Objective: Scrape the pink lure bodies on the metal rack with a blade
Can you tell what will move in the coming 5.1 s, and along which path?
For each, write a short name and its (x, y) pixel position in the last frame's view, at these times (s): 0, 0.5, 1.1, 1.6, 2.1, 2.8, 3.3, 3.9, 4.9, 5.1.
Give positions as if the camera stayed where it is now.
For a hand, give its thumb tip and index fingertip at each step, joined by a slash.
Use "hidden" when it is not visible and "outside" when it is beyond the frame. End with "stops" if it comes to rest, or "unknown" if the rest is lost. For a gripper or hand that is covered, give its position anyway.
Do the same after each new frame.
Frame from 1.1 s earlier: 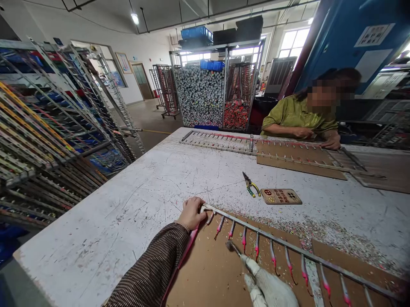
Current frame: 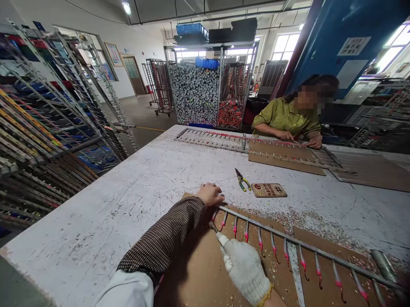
small metal hammer-like scraping tool: (217, 231) (221, 227) (215, 227) (214, 229) (214, 228) (213, 227) (236, 230) (249, 229) (236, 216) (237, 215)
metal rack with pink hooks: (272, 247) (273, 246) (274, 248) (273, 249) (284, 252) stops
left hand: (224, 199)/(221, 194) (227, 204)/(223, 194) (224, 204)/(222, 192) (215, 202)/(217, 187) (218, 200)/(221, 184) (216, 195)/(217, 182) (214, 210)/(220, 209) (225, 213)/(222, 210) (226, 208)/(223, 210) (226, 208)/(223, 209)
right hand: (231, 254)/(220, 236) (234, 249)/(224, 232) (228, 247)/(219, 229) (227, 249)/(218, 232) (225, 248)/(217, 230) (222, 247)/(215, 229) (247, 249)/(239, 233) (256, 244)/(252, 230) (244, 226)/(237, 214) (244, 223)/(238, 212)

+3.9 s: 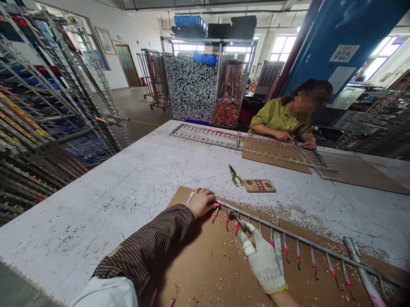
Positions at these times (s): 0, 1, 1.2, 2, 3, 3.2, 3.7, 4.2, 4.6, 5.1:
small metal hammer-like scraping tool: (239, 221) (227, 209) (229, 209) (226, 203) (241, 195) (238, 198) (235, 198) (229, 208) (236, 194) (226, 207)
right hand: (245, 234)/(241, 222) (234, 218)/(229, 207) (235, 216)/(230, 205) (236, 216)/(233, 202) (241, 215)/(242, 200) (243, 215)/(243, 200) (240, 216)/(238, 201) (240, 219)/(232, 204) (242, 213)/(240, 197) (240, 218)/(232, 203)

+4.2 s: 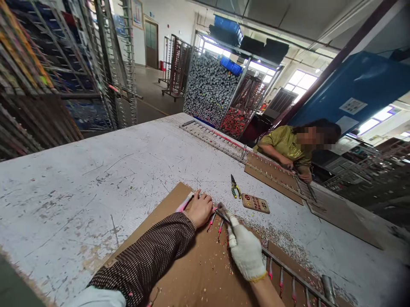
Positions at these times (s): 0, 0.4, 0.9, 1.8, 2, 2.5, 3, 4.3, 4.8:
small metal hammer-like scraping tool: (226, 215) (237, 203) (222, 212) (237, 206) (232, 210) (231, 208) (230, 214) (233, 213) (222, 215)
right hand: (234, 228)/(230, 211) (239, 223)/(240, 207) (234, 227)/(230, 211) (239, 223)/(238, 208) (239, 226)/(237, 210) (238, 228)/(235, 210) (239, 230)/(233, 212) (239, 228)/(235, 212) (236, 232)/(228, 214)

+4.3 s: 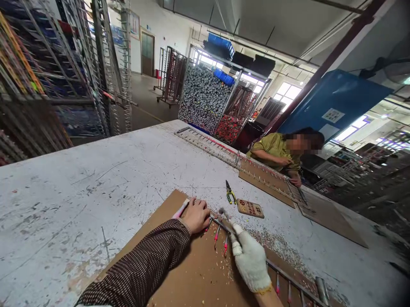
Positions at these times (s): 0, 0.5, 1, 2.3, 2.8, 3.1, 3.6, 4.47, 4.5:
small metal hammer-like scraping tool: (229, 220) (218, 223) (232, 216) (235, 211) (225, 227) (225, 226) (232, 228) (224, 223) (223, 223)
right hand: (235, 236)/(231, 219) (232, 240)/(224, 221) (237, 237)/(232, 218) (237, 235)/(232, 218) (234, 239)/(225, 222) (234, 240)/(227, 224) (238, 242)/(235, 228) (234, 237)/(229, 222) (233, 238)/(227, 223)

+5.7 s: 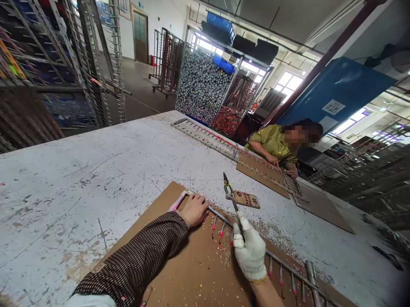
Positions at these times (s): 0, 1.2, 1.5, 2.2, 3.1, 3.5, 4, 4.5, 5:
small metal hammer-like scraping tool: (235, 207) (232, 207) (229, 210) (233, 206) (224, 219) (231, 208) (224, 223) (229, 208) (224, 222)
right hand: (235, 229)/(234, 213) (237, 226)/(234, 212) (235, 229)/(231, 214) (235, 229)/(234, 214) (231, 230)/(227, 214) (235, 230)/(231, 214) (232, 232)/(226, 218) (233, 231)/(229, 214) (231, 231)/(225, 217)

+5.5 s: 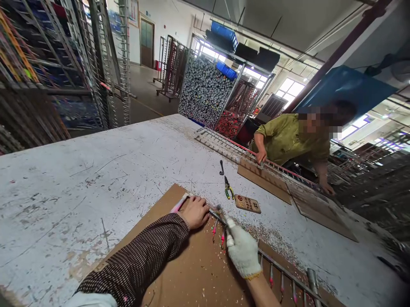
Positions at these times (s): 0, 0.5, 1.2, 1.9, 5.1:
small metal hammer-like scraping tool: (224, 217) (227, 218) (250, 243) (248, 268) hidden
metal rack with pink hooks: (260, 264) (261, 266) (255, 267) (253, 265) (263, 289)
left hand: (209, 215)/(206, 213) (209, 215)/(205, 213) (211, 208)/(210, 211) (197, 214)/(198, 216) (252, 250)/(243, 249)
right hand: (232, 235)/(228, 217) (234, 231)/(230, 217) (253, 258)/(252, 244) (256, 289)/(251, 272) unknown

